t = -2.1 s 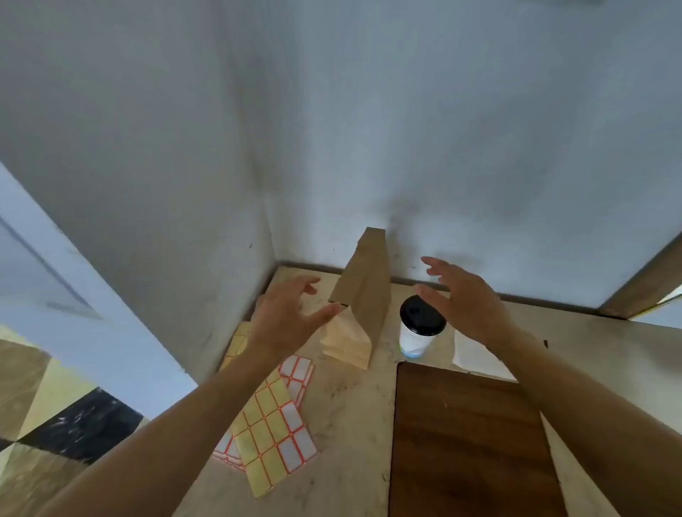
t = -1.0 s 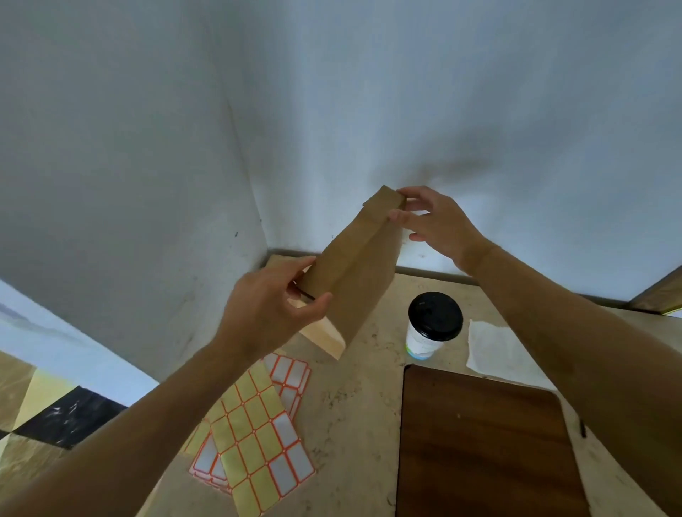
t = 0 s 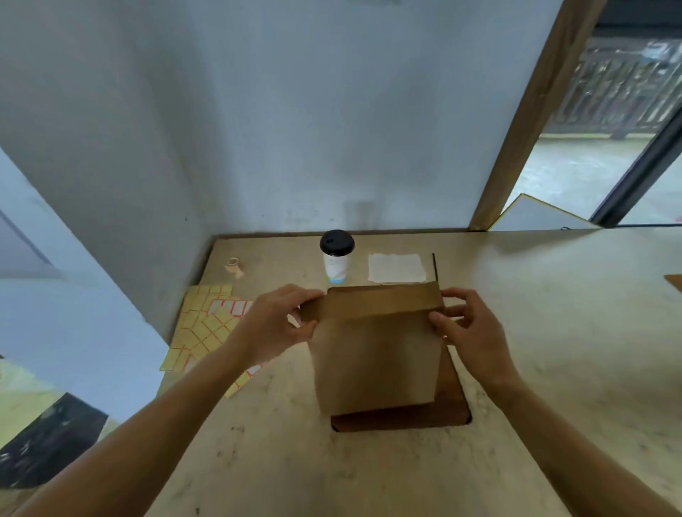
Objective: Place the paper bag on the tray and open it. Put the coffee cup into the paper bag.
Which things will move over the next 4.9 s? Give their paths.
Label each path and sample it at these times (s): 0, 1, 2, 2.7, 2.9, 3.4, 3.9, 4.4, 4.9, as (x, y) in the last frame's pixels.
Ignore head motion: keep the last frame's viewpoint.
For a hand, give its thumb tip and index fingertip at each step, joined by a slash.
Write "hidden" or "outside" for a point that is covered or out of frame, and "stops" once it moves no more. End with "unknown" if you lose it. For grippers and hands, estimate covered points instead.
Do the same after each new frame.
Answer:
brown paper bag: (376, 352) (378, 375) (380, 374) (380, 363) (380, 364) (375, 353) (379, 340) (381, 340) (379, 350)
left hand: (315, 327)/(325, 295) (331, 352)/(336, 320) (362, 345)/(358, 351) (358, 395)/(363, 316) (355, 390)/(355, 325) (351, 375)/(352, 301) (351, 366)/(350, 294) (347, 362)/(352, 292) (331, 348)/(349, 292)
right hand: (434, 316)/(442, 296) (408, 353)/(402, 318) (399, 345)/(420, 370) (401, 401)/(387, 319) (396, 401)/(384, 314) (389, 378)/(377, 298) (363, 316)/(351, 278) (338, 248)/(336, 214) (337, 263)/(326, 235)

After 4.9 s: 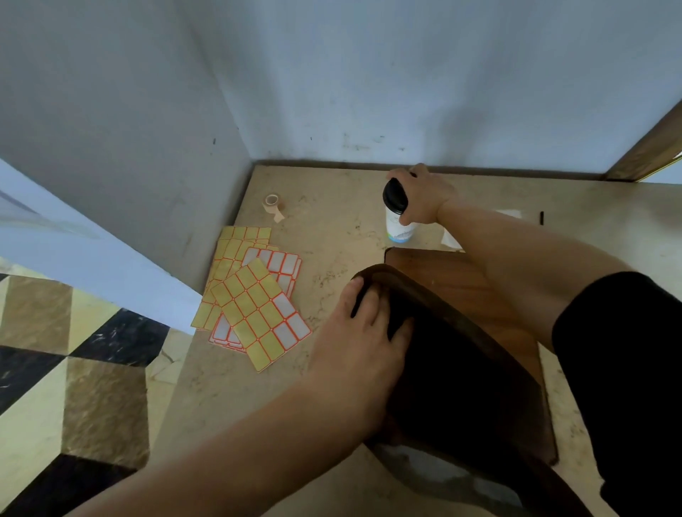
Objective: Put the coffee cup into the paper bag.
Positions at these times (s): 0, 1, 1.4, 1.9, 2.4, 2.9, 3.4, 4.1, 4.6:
brown paper bag: (458, 405) (444, 365) (435, 373) (430, 363) (422, 363) (424, 358) (431, 360) (432, 366) (422, 374)
white coffee cup with black lid: (400, 210) (513, 426) (424, 395) hidden hidden hidden hidden hidden hidden
left hand: (384, 378)/(423, 301) (413, 413)/(418, 305) (402, 421)/(415, 304) (402, 456)/(433, 323) (390, 459)/(432, 327) (390, 457)/(430, 325) (391, 456)/(426, 328) (410, 415)/(438, 336) (466, 234)/(472, 226)
right hand: (404, 222)/(392, 179) (509, 487)/(501, 302) (415, 450)/(421, 340) (422, 425)/(413, 328) (370, 408)/(368, 331) (379, 394)/(378, 348) (427, 459)/(424, 345) (513, 441)/(492, 363) (547, 247)/(545, 243)

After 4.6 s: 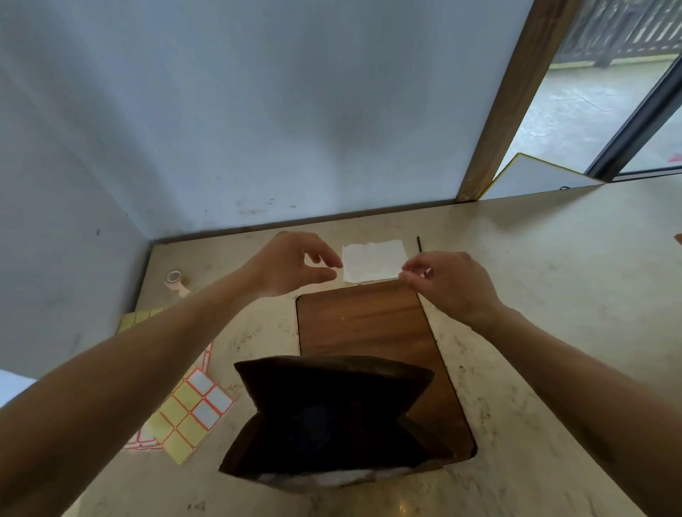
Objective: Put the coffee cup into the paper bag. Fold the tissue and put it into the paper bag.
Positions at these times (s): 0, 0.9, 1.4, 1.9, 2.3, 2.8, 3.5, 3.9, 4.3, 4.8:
white tissue: (374, 261) (374, 261) (371, 261) (365, 241) (342, 279) (341, 302) (343, 314) (345, 315) (329, 302) (333, 316)
left hand: (336, 274)/(340, 266) (367, 243)/(377, 243) (365, 242)/(367, 242) (343, 217)/(343, 215) (311, 237)/(310, 235) (299, 256)/(295, 262) (304, 279)/(296, 253) (322, 306)/(316, 272) (296, 263)/(296, 289) (301, 286)/(300, 289)
right hand: (400, 270)/(402, 266) (375, 268)/(388, 271) (389, 261)/(389, 263) (382, 231)/(385, 229) (358, 253)/(354, 249) (383, 288)/(404, 249) (389, 260)/(389, 249) (375, 250)/(374, 252) (348, 277)/(352, 243) (352, 282)/(357, 266)

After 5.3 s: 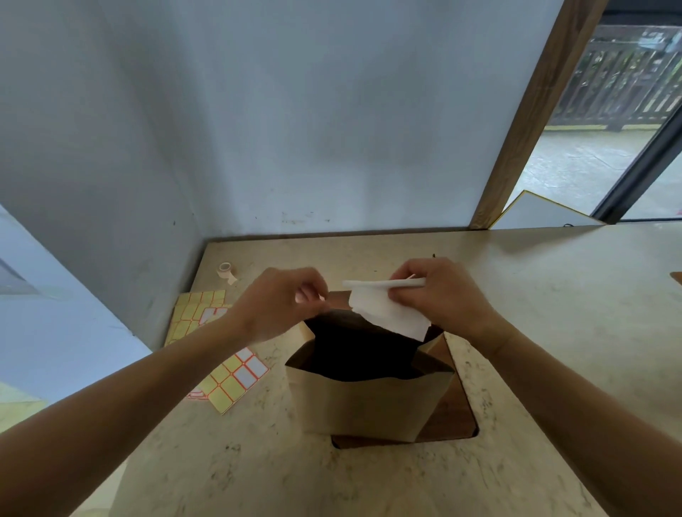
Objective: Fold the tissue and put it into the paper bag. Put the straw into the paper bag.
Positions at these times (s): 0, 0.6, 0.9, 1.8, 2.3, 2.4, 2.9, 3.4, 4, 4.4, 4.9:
brown paper bag: (368, 376) (376, 373) (378, 369) (372, 374) (375, 369) (376, 365) (381, 364) (381, 367) (393, 377) (393, 385) (382, 373)
white tissue: (388, 306) (383, 368) (385, 364) hidden hidden hidden (376, 394) stops
thin black straw: (436, 280) (436, 280) (436, 280) (436, 280) (436, 280) (436, 280) (436, 280) (436, 280) (433, 268) (424, 273) (406, 238)
left hand: (330, 312)/(332, 303) (328, 399)/(345, 309) (330, 405)/(353, 307) (333, 402)/(358, 306) (332, 399)/(359, 308) (333, 396)/(360, 307) (357, 387)/(383, 305) (359, 386)/(387, 301) (363, 384)/(389, 297) (361, 386)/(388, 299) (356, 387)/(384, 303)
right hand: (387, 290)/(384, 287) (379, 343)/(377, 346) (379, 346)/(384, 352) (365, 370)/(375, 361) (361, 382)/(359, 368) (362, 374)/(360, 368) (417, 281)/(403, 277) (446, 291)/(453, 287) (436, 305)/(443, 302) (450, 303)/(448, 302) (418, 274)/(419, 266)

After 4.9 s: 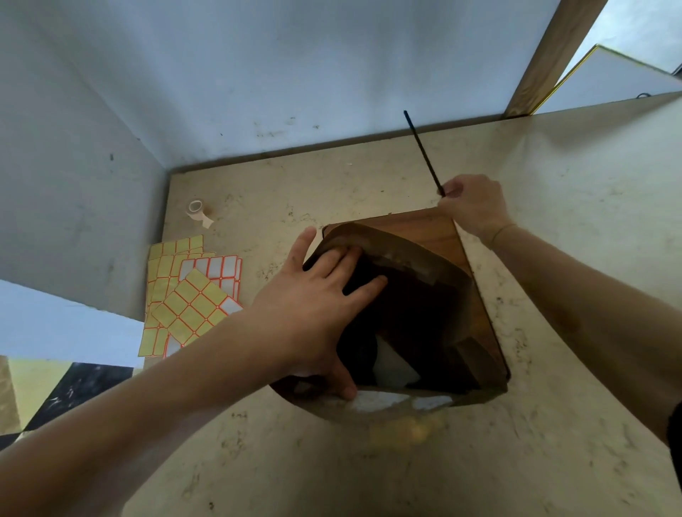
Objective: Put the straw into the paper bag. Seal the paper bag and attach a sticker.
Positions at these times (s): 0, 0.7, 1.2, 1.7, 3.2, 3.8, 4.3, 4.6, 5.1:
brown paper bag: (396, 328) (390, 321) (385, 326) (382, 325) (387, 337) (382, 343) (379, 351) (381, 350) (377, 360)
thin black straw: (424, 153) hidden outside hidden hidden hidden hidden hidden hidden
left hand: (364, 383)/(397, 263) (355, 378)/(386, 268) (352, 387)/(381, 273) (347, 386)/(378, 282) (330, 371)/(367, 285) (311, 418)/(311, 268) (306, 348)/(313, 299) (304, 322)/(318, 297) (329, 363)/(331, 335)
right hand: (439, 199)/(441, 187) (461, 201)/(438, 176) (357, 302)/(384, 322) (359, 336)/(360, 331) (358, 323)/(346, 309) (434, 451)/(452, 276) (435, 355)/(432, 340) (438, 334)/(422, 308) (409, 363)/(396, 343)

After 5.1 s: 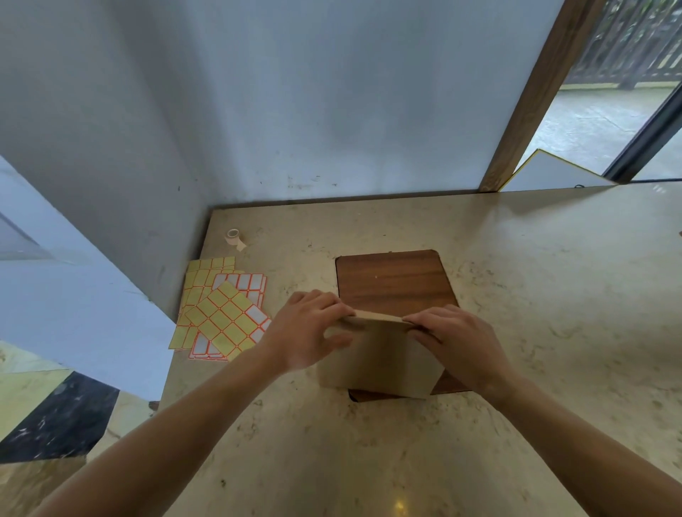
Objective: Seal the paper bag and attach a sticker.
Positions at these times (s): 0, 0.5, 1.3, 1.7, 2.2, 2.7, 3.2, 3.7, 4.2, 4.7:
brown paper bag: (380, 355) (386, 350) (387, 355) (390, 350) (400, 340) stops
yellow sticker sheet with a few red-bordered labels: (228, 321) (228, 321) (228, 321) (228, 321) (228, 321) (225, 322) (224, 319) (212, 304) (229, 314) (248, 327)
left hand: (352, 328)/(353, 313) (349, 316)/(349, 313) (347, 325)/(347, 319) (304, 310)/(304, 318) (255, 339)/(249, 324) (249, 337)/(241, 314) (248, 333)/(240, 313) (225, 286)/(223, 278) (230, 288)/(232, 282) (233, 300)/(237, 299)
right hand: (411, 328)/(401, 318) (413, 314)/(409, 309) (377, 320)/(374, 322) (331, 314)/(333, 316) (263, 299)/(264, 309) (251, 332)/(264, 316) (258, 324)/(258, 327) (234, 283)/(223, 280) (246, 286)/(235, 282) (248, 299)/(238, 298)

